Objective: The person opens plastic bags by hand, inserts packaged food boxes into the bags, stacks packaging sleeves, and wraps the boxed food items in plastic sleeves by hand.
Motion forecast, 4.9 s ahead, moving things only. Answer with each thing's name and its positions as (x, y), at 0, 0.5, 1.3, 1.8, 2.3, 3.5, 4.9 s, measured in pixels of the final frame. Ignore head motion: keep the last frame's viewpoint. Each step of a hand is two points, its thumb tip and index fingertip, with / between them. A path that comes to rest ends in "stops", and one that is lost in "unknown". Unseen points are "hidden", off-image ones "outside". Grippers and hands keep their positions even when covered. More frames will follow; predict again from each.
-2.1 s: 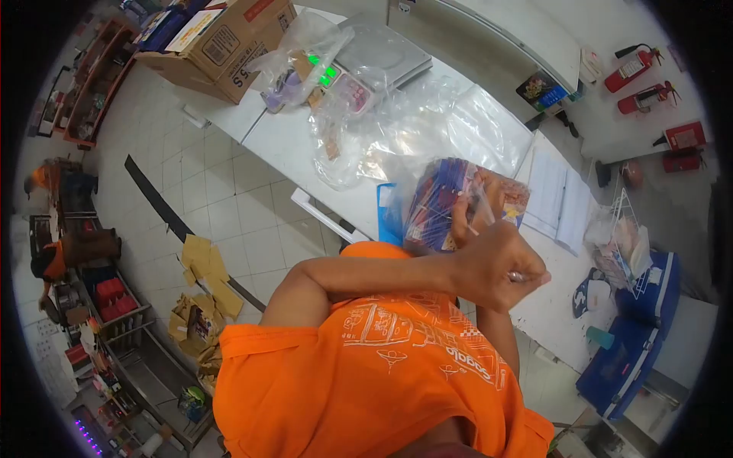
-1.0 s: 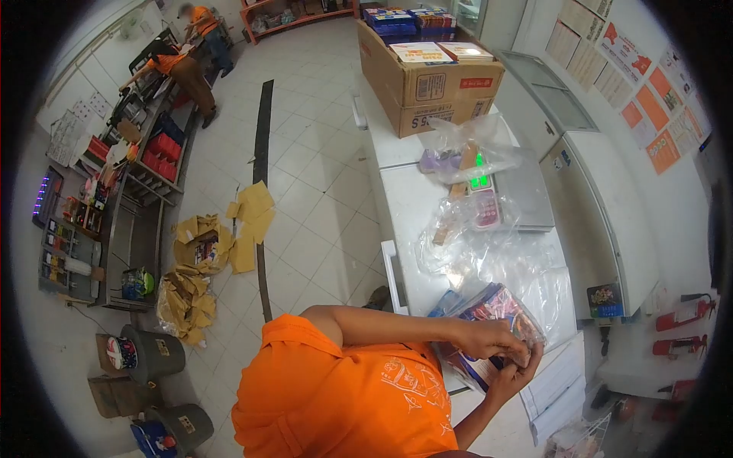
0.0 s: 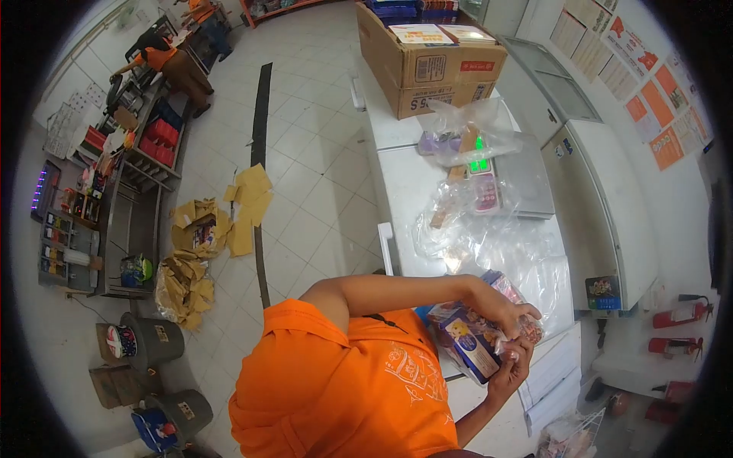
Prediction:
stack of printed food sleeves in a clear plastic bag: (483, 326) (487, 320) (499, 325) (508, 329) (503, 323) (509, 319) (501, 322)
left hand: (505, 345)/(536, 317) (498, 332)/(511, 326) (514, 325)/(514, 321) (527, 338)/(518, 339) (496, 330)/(496, 328) (494, 316)/(500, 323) (516, 340)/(518, 336)
right hand: (512, 349)/(507, 347) (502, 353)/(506, 337) (492, 359)/(498, 348) (513, 352)/(510, 348) (498, 353)/(497, 350) (510, 361)/(508, 363) (505, 334)/(508, 324)

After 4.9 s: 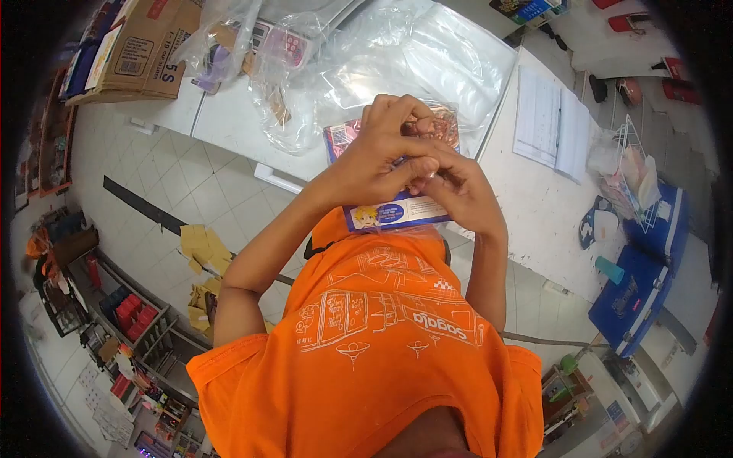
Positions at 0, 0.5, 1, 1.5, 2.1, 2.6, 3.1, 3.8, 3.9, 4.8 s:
stack of printed food sleeves in a clear plastic bag: (394, 169) (403, 172) (407, 173) stops
left hand: (435, 172)/(434, 161) (428, 185)/(430, 132) (423, 173)/(433, 141) (417, 176)/(442, 142) (431, 180)/(430, 164) (422, 182)/(431, 170) (425, 179)/(427, 164) (427, 173)/(436, 159) (428, 173)/(436, 160) (422, 177)/(435, 147)
right hand: (414, 177)/(408, 159) (430, 160)/(422, 144) (436, 165)/(434, 145) (431, 185)/(426, 169) (450, 163)/(445, 149) (444, 184)/(434, 179) (444, 175)/(447, 161) (439, 186)/(447, 182) (441, 185)/(449, 181) (439, 178)/(446, 166)

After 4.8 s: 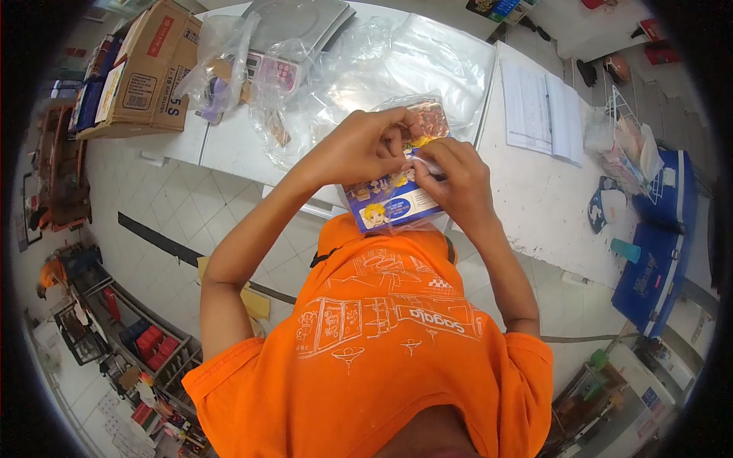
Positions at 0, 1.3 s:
left hand: (404, 166)/(413, 137) (408, 164)/(413, 157)

